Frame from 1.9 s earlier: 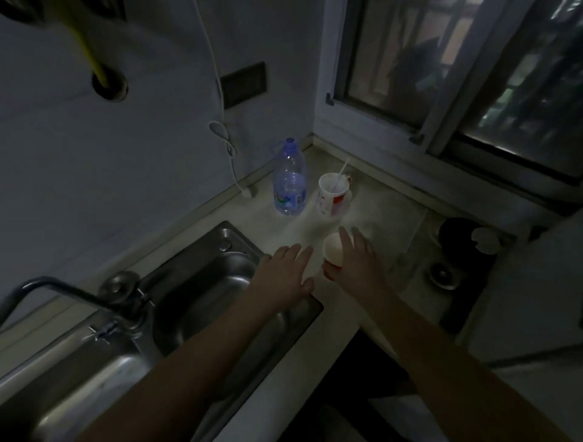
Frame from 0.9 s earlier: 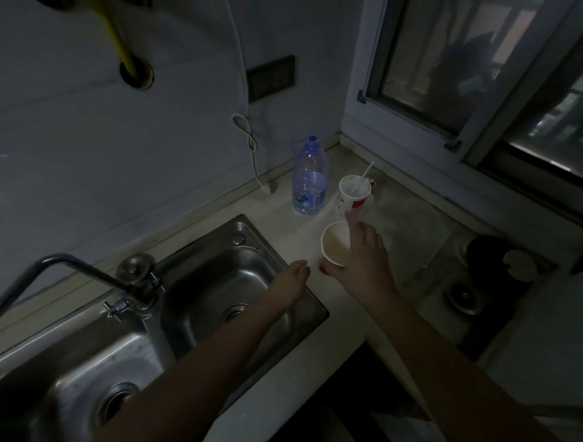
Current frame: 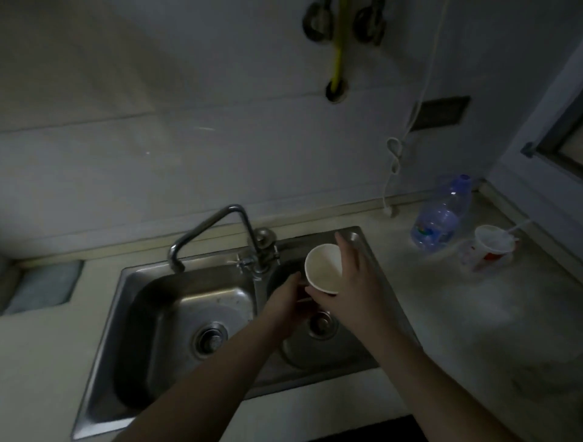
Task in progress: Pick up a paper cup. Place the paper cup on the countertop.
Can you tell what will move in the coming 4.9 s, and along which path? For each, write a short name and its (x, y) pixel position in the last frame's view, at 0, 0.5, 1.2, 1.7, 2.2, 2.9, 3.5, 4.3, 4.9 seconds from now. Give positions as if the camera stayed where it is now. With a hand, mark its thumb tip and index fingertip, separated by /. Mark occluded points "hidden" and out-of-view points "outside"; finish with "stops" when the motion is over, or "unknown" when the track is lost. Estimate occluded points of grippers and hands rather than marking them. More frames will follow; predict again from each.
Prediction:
red and white paper cup: (325, 272) (134, 340) outside outside outside outside outside stops
left hand: (302, 276)/(318, 283) (137, 340)/(168, 343) outside outside outside outside outside outside outside
right hand: (306, 288)/(339, 229) (112, 368)/(142, 288) outside outside outside outside outside outside outside

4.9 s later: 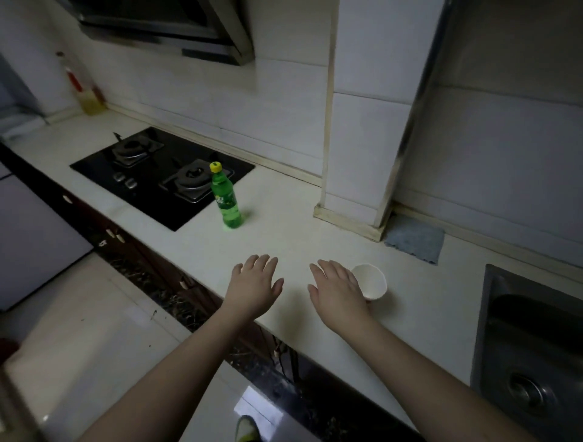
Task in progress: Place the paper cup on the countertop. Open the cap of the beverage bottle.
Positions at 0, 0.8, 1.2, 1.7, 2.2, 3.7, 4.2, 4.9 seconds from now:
green plastic soda bottle: (226, 198) (226, 198) (226, 198) (226, 199) (222, 199) (201, 221) (237, 239) (311, 284)
yellow bottle cap: (216, 167) (216, 167) (216, 167) (217, 167) (210, 168) (180, 173) (234, 198) (337, 250)
left hand: (281, 279)/(274, 257) (198, 235)/(196, 215) (204, 220)/(205, 201) (219, 215)/(216, 204) (215, 213)/(210, 210) (188, 237)/(191, 214) (219, 257)/(222, 234) (300, 316)/(312, 286)
right hand: (309, 284)/(313, 263) (212, 217)/(220, 200) (217, 184)/(227, 169) (207, 166)/(220, 159) (201, 164)/(217, 164) (168, 169)/(188, 184) (213, 189)/(244, 210) (313, 240)/(342, 260)

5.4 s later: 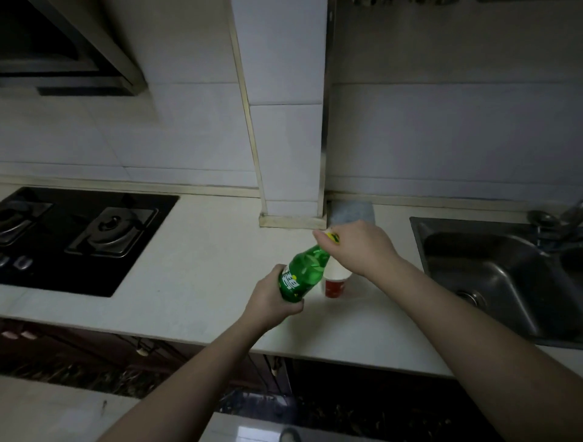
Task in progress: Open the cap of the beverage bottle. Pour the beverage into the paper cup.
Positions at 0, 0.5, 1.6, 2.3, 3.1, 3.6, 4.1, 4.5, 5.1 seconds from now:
green plastic soda bottle: (300, 276) (299, 259) (299, 270) (294, 283) (288, 283) stops
yellow bottle cap: (332, 237) (331, 223) (333, 237) (353, 253) stops
left hand: (303, 302)/(293, 277) (301, 285)/(295, 259) (296, 298)/(291, 274) (284, 307)/(281, 282) (278, 306)/(276, 282) (279, 303)/(277, 280) stops
right hand: (316, 232)/(341, 248) (316, 219)/(341, 238) (332, 246)/(326, 235) (352, 259)/(347, 249) (353, 256)/(350, 246) stops

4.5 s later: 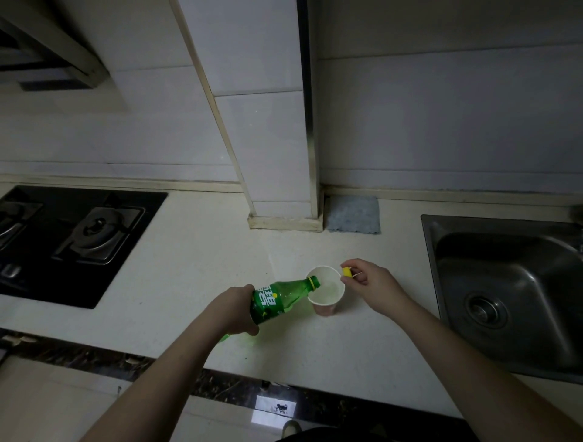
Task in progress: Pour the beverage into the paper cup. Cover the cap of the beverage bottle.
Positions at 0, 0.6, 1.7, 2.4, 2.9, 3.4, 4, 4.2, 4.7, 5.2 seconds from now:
green plastic soda bottle: (269, 303) (269, 301) (270, 299) (270, 298) (271, 301) (274, 306) (276, 295) (269, 295) (250, 295) (234, 290)
yellow bottle cap: (347, 272) (349, 272) (347, 272) (347, 272) (347, 276) (349, 270) (314, 253) (301, 258) (270, 259) (265, 248)
left hand: (255, 330)/(255, 301) (256, 329)/(256, 300) (256, 327)/(254, 298) (256, 327)/(254, 298) (260, 328)/(258, 299) (273, 334)/(270, 306) (280, 326)/(277, 293) (271, 326)/(268, 295) (250, 326)/(248, 298) (236, 319)/(233, 291)
right hand: (342, 279)/(342, 267) (344, 279)/(343, 267) (343, 279)/(341, 266) (343, 280)/(342, 268) (343, 285)/(339, 271) (347, 275)/(342, 265) (317, 260)/(311, 245) (305, 264)/(295, 248) (263, 266)/(267, 252) (252, 233)/(257, 233)

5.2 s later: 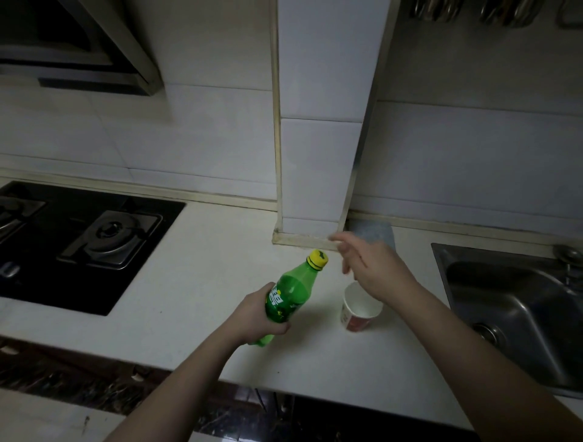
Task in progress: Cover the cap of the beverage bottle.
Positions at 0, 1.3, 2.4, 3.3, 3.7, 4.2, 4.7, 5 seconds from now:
green plastic soda bottle: (286, 297) (279, 295) (256, 298) (189, 284) (175, 273) (180, 278) (180, 277) (175, 279)
yellow bottle cap: (318, 259) (316, 265) (319, 258) (159, 244) (131, 235) (138, 241) (137, 241) (132, 241)
left hand: (289, 326)/(284, 299) (279, 326)/(275, 301) (267, 320)/(253, 293) (192, 300)/(168, 279) (166, 286)/(155, 263) (167, 288)/(159, 266) (163, 292)/(141, 262) (137, 293)/(126, 274)
right hand: (341, 238)/(329, 241) (305, 250)/(323, 268) (297, 246)/(313, 269) (157, 264)/(157, 248) (129, 252)/(133, 239) (134, 256)/(139, 242) (141, 265)/(158, 238) (159, 276)/(167, 266)

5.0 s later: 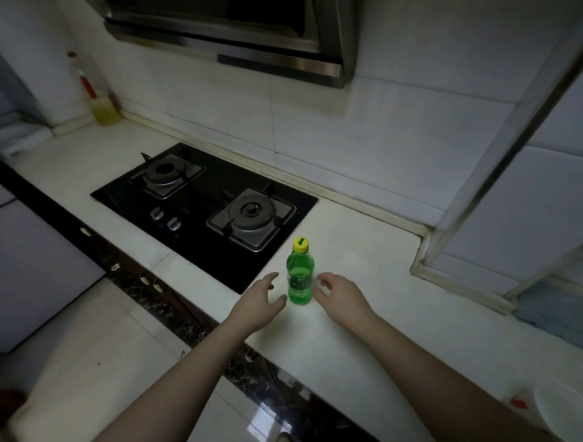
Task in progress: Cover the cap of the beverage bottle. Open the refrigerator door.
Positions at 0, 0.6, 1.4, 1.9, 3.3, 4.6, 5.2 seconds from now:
left hand: (287, 295)/(277, 269) (233, 357)/(213, 324) outside outside outside outside outside
right hand: (313, 287)/(318, 275) (254, 349)/(257, 323) outside outside outside outside outside

